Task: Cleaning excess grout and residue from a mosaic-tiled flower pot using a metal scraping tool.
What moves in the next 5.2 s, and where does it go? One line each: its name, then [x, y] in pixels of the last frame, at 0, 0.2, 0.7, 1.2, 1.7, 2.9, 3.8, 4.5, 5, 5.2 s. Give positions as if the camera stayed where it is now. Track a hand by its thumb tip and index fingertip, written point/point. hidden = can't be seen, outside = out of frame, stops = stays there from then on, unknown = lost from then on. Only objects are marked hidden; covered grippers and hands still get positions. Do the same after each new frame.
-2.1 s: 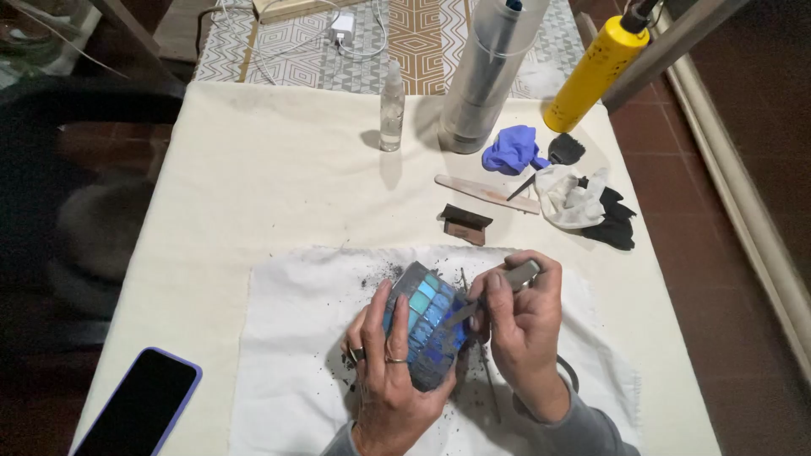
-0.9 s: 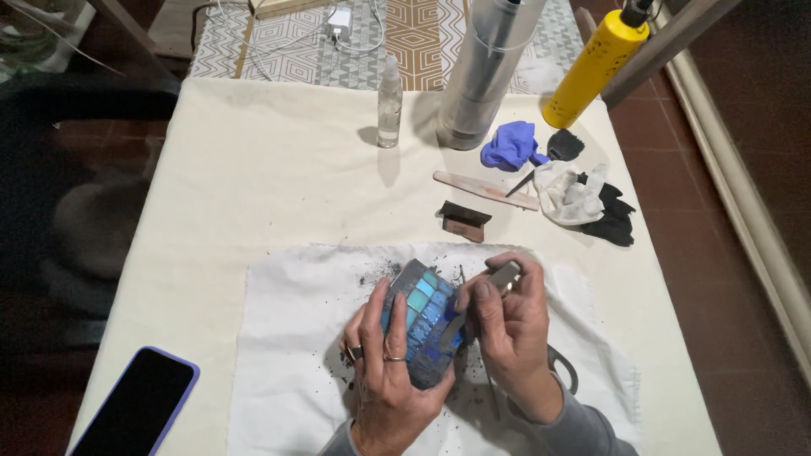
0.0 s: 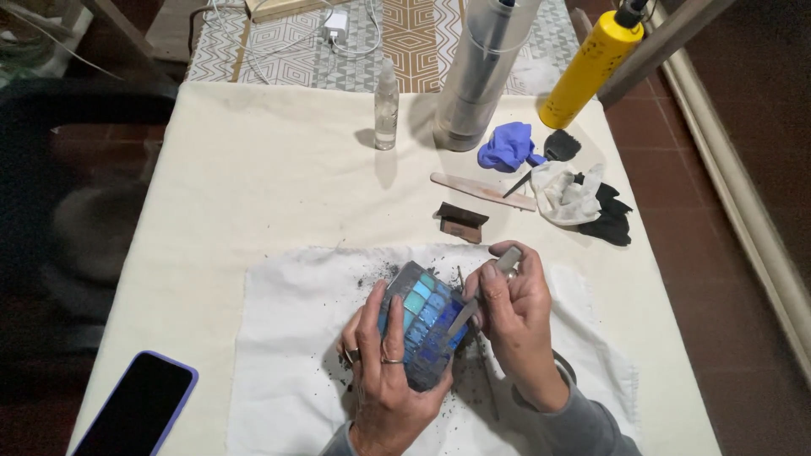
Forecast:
flat metal scraping tool: [483, 293] [489, 289] [483, 298] [487, 297] [482, 303] [476, 287] [485, 280] [471, 288] [478, 298] [471, 305]
right hand: [485, 269]/[492, 247] [497, 267]/[503, 245] [487, 281]/[494, 260] [492, 275]/[501, 257] [484, 283]/[488, 260] [487, 266]/[488, 251] [494, 251]/[486, 239] [477, 272]/[480, 257] [480, 281]/[482, 263] [472, 284]/[474, 265]

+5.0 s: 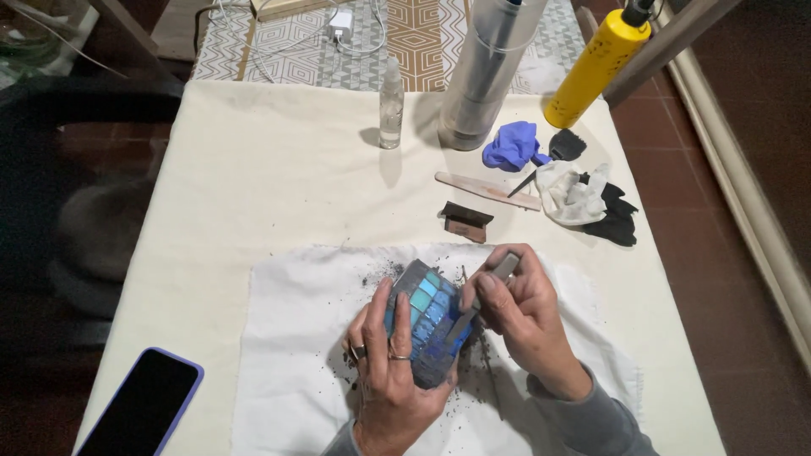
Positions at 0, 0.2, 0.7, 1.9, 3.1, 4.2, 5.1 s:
flat metal scraping tool: [482, 298] [474, 305] [480, 296] [556, 361] [490, 283] stops
left hand: [449, 357]/[407, 295] [450, 356]/[407, 295] [451, 354]/[406, 295] [448, 374]/[409, 281] [439, 371]/[410, 315] stops
right hand: [483, 280]/[485, 262] [476, 284]/[477, 264] [481, 277]/[482, 260] [522, 372]/[512, 370] [494, 258]/[495, 224] [489, 262]/[494, 231] [489, 257]/[492, 230]

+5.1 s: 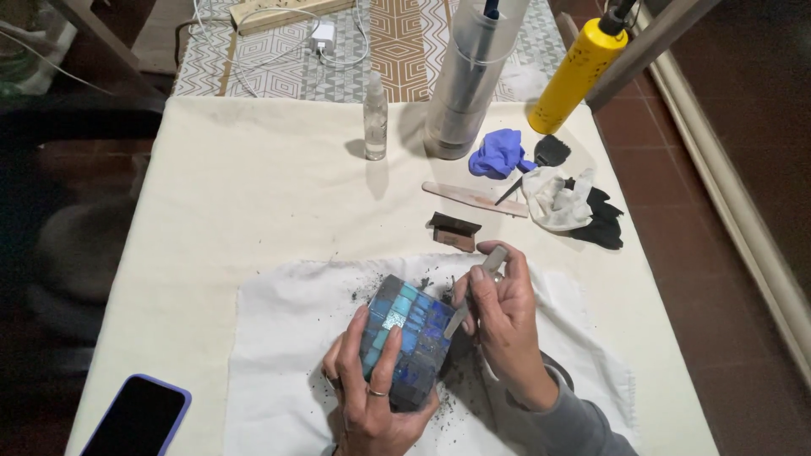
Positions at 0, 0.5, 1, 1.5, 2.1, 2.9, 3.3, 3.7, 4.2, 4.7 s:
flat metal scraping tool: [475, 291] [474, 291] [473, 294] [465, 300] stops
right hand: [475, 271]/[478, 243] [478, 270]/[476, 238] [476, 272]/[471, 239] [467, 280]/[470, 250] [463, 289]/[472, 255] [465, 287]/[478, 256] [464, 286]/[471, 258] [466, 285]/[472, 262] [464, 285]/[465, 258] [462, 286]/[463, 263]

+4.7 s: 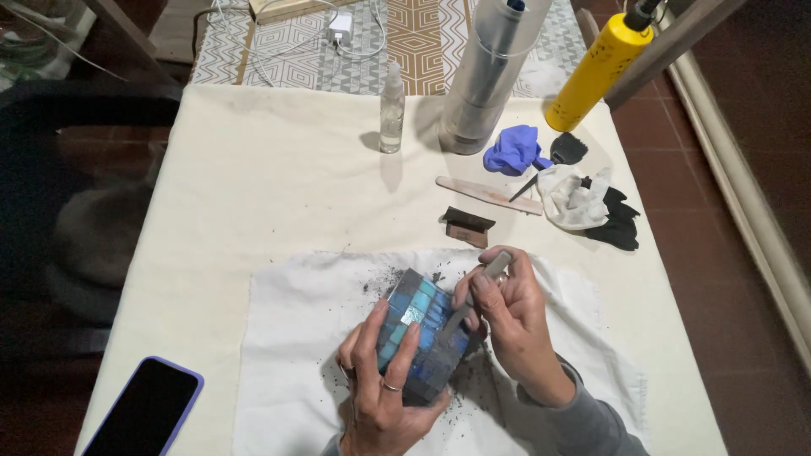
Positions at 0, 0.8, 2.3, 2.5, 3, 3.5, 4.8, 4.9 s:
flat metal scraping tool: [475, 296] [482, 283] [469, 290] [470, 289] [485, 296] [527, 317] [532, 319] [522, 314]
left hand: [442, 379]/[417, 325] [441, 377]/[417, 323] [442, 379]/[420, 326] [444, 377]/[418, 326] [439, 377]/[418, 323] [446, 376]/[412, 326] [444, 385]/[426, 322] [456, 391]/[429, 326]
right hand: [478, 279]/[478, 256] [490, 263]/[488, 245] [476, 273]/[473, 255] [475, 272]/[472, 253] [484, 272]/[476, 251] [515, 317]/[488, 306] [567, 285]/[551, 277] [542, 278]/[524, 262]

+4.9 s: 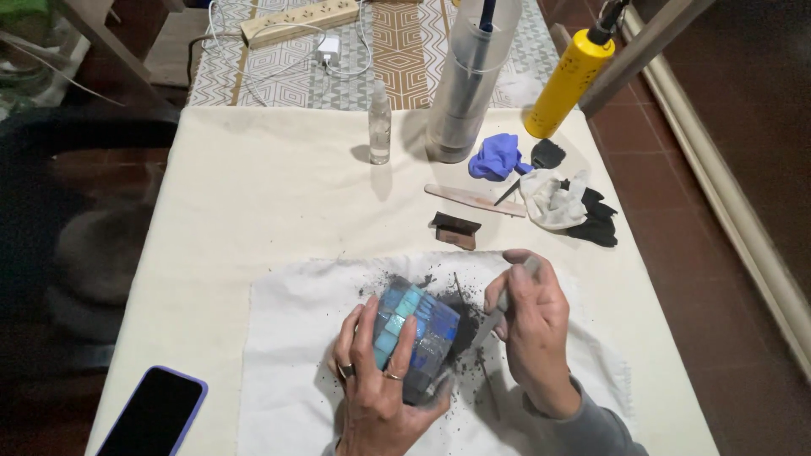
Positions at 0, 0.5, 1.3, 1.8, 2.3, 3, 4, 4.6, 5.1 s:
flat metal scraping tool: [503, 304] [481, 297] [479, 296] [468, 307] [479, 295] [469, 307] [466, 293] [477, 280] [477, 284]
left hand: [447, 382]/[417, 319] [428, 377]/[426, 330] [427, 376]/[428, 331] [428, 372]/[428, 330] [428, 376]/[428, 331] [427, 371]/[427, 329] [432, 376]/[429, 330] stops
right hand: [520, 269]/[504, 256] [491, 269]/[488, 250] [486, 269]/[484, 248] [472, 278]/[470, 257] [487, 268]/[487, 249] [477, 277]/[475, 256] [470, 266]/[470, 245] [483, 256]/[484, 240] [482, 259]/[483, 245]

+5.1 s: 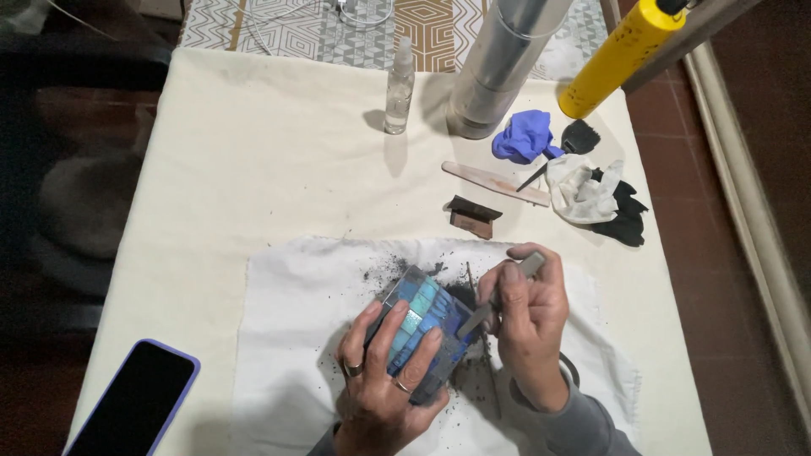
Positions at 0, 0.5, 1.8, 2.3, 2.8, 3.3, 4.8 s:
flat metal scraping tool: [499, 295] [496, 294] [494, 290] [488, 293] [484, 292] [484, 294] [478, 296]
left hand: [437, 382]/[439, 337] [436, 371]/[424, 325] [440, 369]/[396, 320] [437, 359]/[396, 323] [433, 371]/[431, 333] stops
right hand: [508, 269]/[510, 252] [504, 271]/[510, 255] [505, 269]/[510, 254] [493, 274]/[502, 257] [493, 268]/[490, 247] [489, 267]/[481, 248] [484, 267]/[477, 260]

